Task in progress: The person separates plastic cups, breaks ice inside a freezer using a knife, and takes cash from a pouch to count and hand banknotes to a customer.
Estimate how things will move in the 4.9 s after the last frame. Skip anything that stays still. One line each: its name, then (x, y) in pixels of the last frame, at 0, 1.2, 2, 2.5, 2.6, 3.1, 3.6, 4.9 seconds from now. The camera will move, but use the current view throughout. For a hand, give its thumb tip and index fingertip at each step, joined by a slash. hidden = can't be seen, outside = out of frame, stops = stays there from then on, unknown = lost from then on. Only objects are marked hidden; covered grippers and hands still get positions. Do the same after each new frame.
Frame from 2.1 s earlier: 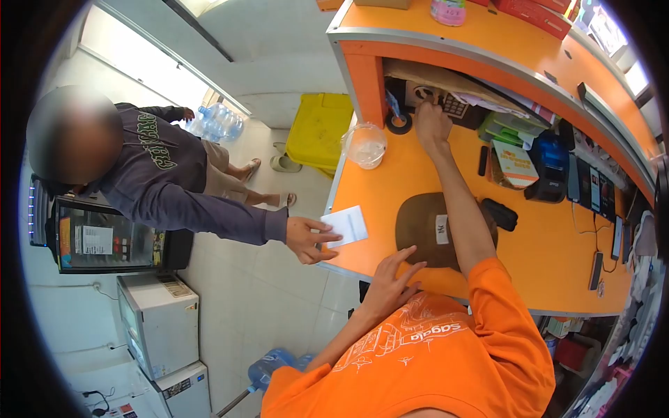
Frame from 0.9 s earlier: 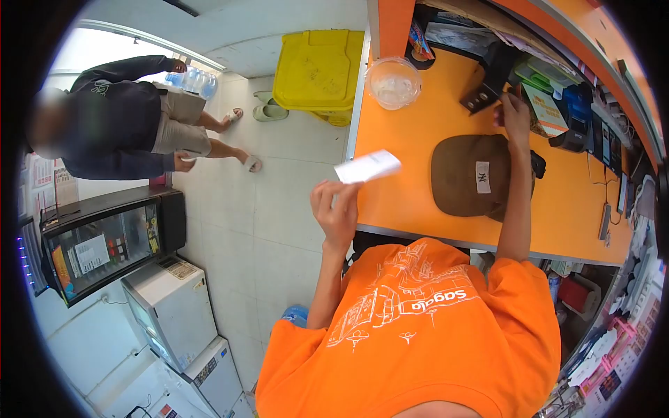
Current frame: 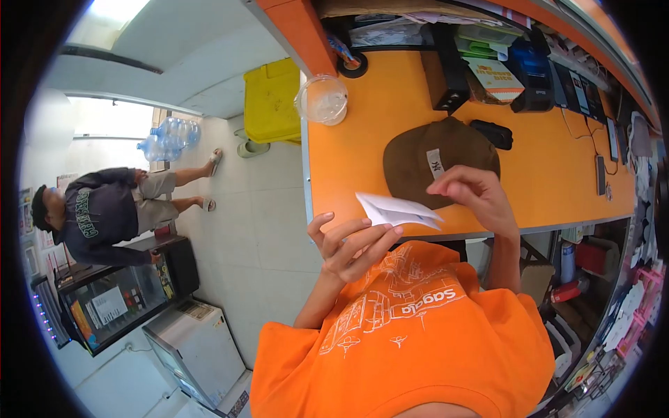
white paper receipt: (397, 211) (425, 184) (364, 193) (364, 193) (367, 200) stops
left hand: (385, 225)/(393, 233) (432, 265)/(440, 259) (386, 236)/(389, 225) (381, 215)/(375, 184) (382, 222)/(379, 189) (381, 221)/(377, 192) unknown
right hand: (443, 194)/(434, 194) (419, 125)/(418, 94) (376, 69)/(379, 59) (378, 37)/(385, 17) (377, 35)/(382, 16) (382, 34)/(387, 17) (371, 42)/(380, 31) (420, 204)/(411, 178)

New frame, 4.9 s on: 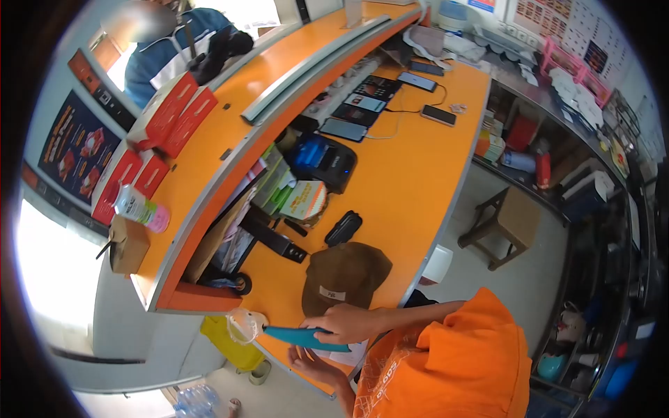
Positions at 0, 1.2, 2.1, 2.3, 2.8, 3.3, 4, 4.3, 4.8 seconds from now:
teal zipper pouch: (303, 338) (307, 351) (285, 317) (284, 334) (294, 327) (290, 329) (285, 353) stops
bundle of banknotes with clear plastic bag: hidden hidden hidden hidden (303, 328) (292, 347) (292, 327) (297, 334) (288, 340)
left hand: (301, 356)/(292, 345) (317, 349)/(305, 346) (339, 345)/(286, 323) (327, 342)/(289, 316) (292, 348)/(284, 327) (281, 351)/(285, 332) (332, 335)/(274, 343) (326, 329)/(270, 326) (322, 342)/(300, 341)
right hand: (318, 337)/(304, 329) (312, 344)/(316, 335) (301, 307)/(295, 283) (295, 331)/(284, 310) (295, 317)/(284, 316) (312, 342)/(304, 341) (307, 315)/(306, 308) (308, 330)/(302, 322) (205, 380)/(157, 373)

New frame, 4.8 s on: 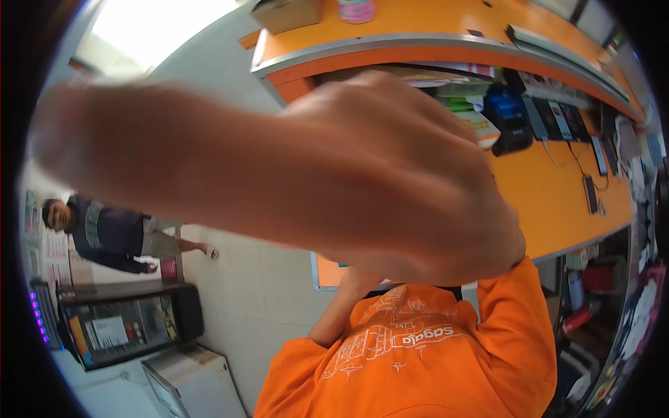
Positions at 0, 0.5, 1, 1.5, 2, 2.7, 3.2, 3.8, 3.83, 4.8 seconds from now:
bundle of banknotes with clear plastic bag: (391, 224) (382, 221) (385, 212) (380, 216) (377, 219) (406, 217) (404, 222) (397, 232) (397, 232) (400, 244)
pink banknote: hidden hidden hidden hidden hidden hidden (410, 214) (401, 224) stops
left hand: (386, 247)/(373, 228) (394, 219)/(369, 205) (397, 204)/(376, 182) (396, 203)/(371, 185) (392, 199)/(359, 194) (395, 218)/(384, 187) (424, 246)/(399, 200) (414, 242)/(405, 217) (412, 242)/(405, 217) (389, 229)/(421, 216)
right hand: (314, 198)/(258, 128) (401, 222)/(402, 208) (402, 225)/(409, 219) (392, 229)/(399, 200) (398, 231)/(393, 210) (433, 215)/(432, 206) (423, 205)/(441, 192) (412, 220)/(427, 201) (413, 219)/(427, 200) (420, 255)/(411, 242)

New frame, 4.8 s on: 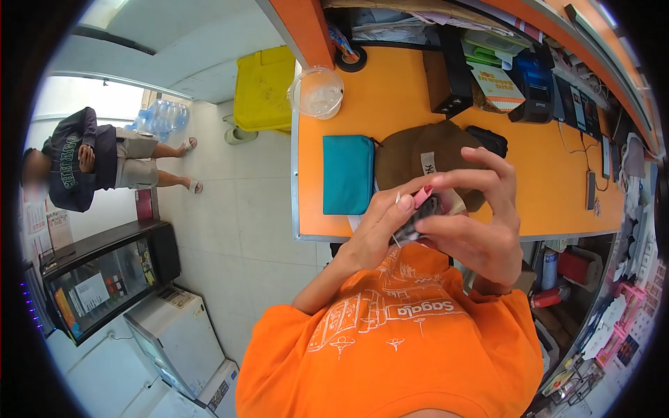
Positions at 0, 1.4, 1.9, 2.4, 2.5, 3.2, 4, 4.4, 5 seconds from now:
bundle of banknotes with clear plastic bag: (418, 217) (439, 228) (445, 230) (434, 225) (427, 218) (295, 246) (237, 334) (244, 329) (223, 332)
pink banknote: (423, 195) (429, 186) (422, 188) (446, 198) (433, 191) (241, 168) (140, 246) (143, 242) (184, 316)
left hand: (408, 196)/(445, 182) (422, 208)/(423, 187) (423, 215)/(415, 190) (450, 254)/(432, 192) (445, 238)/(434, 184) (308, 254)/(295, 218) (239, 332)/(224, 318) (248, 329)/(233, 313) (242, 329)/(200, 323)
right hand: (441, 234)/(438, 221) (468, 267)/(465, 253) (484, 277)/(485, 260) (463, 232)/(453, 220) (458, 219)/(453, 194) (231, 155)/(232, 115) (134, 241)/(132, 244) (141, 239)/(138, 238) (183, 315)/(183, 309)

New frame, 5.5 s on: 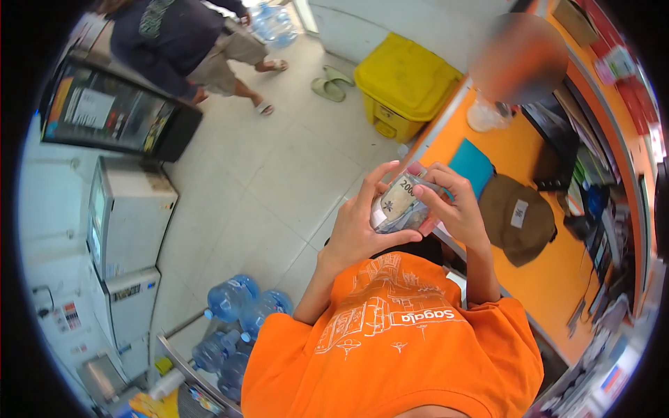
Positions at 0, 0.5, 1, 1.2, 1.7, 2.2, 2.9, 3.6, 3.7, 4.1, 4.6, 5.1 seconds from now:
bundle of banknotes with clear plastic bag: (399, 205) (468, 221) (465, 207) (470, 211) (501, 205) (515, 194) (515, 190) (509, 188) (509, 188) (502, 185) (443, 155) (447, 158)
pink banknote: (420, 173) (486, 198) (481, 193) (494, 184) (509, 179) hidden hidden hidden (510, 219) (518, 178) (521, 174) (464, 208)
left hand: (416, 239)/(391, 163) (469, 246)/(477, 197) (465, 185)/(476, 186) (473, 199)/(477, 195) (497, 191)/(502, 192) (503, 189)/(506, 191) (510, 181)/(502, 152) (509, 189)/(499, 157) (509, 189)/(499, 157) (504, 188)/(498, 162) (439, 145)/(450, 142) (447, 137)/(461, 133)
right hand: (415, 191)/(419, 192) (484, 206)/(479, 212) (478, 218)/(481, 211) (485, 209)/(495, 199) (518, 196)/(515, 197) (528, 195)/(520, 194) (525, 195)/(520, 193) (529, 195)/(525, 192) (530, 195)/(526, 192) (503, 194)/(509, 184) (509, 182)/(524, 170) (466, 204)/(465, 202)

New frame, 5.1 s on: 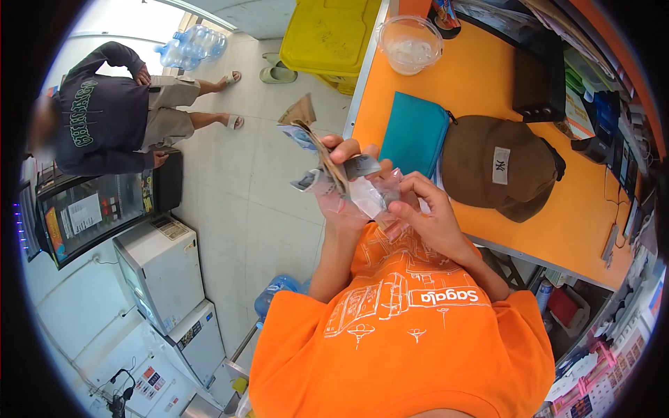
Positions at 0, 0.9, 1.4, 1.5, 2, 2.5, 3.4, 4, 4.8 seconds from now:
teal zipper pouch: (414, 136) (414, 136) (402, 145) (400, 145) (412, 148) (412, 148) (439, 150) hidden hidden
bundle of banknotes with clear plastic bag: (332, 169) (367, 162) (353, 164) (351, 163) (359, 167) (362, 167) (403, 161) (407, 344) (384, 362)
pink banknote: (395, 209) (452, 210) (408, 218) (409, 216) (416, 205) (416, 206) (386, 315) (371, 357) hidden
left hand: (310, 152)/(321, 140) (365, 152)/(371, 141) (354, 156)/(363, 149) (351, 156)/(362, 149) (360, 158)/(371, 150) (360, 157)/(372, 149) (405, 165)/(401, 138) (410, 335)/(414, 329) (391, 361)/(393, 351)
right hand: (395, 205)/(396, 198) (449, 179)/(456, 172) (398, 196)/(400, 167) (394, 199)/(397, 168) (394, 202)/(417, 155) (393, 205)/(422, 150) (479, 266)/(482, 258) (402, 367)/(407, 358) (379, 376)/(375, 370)

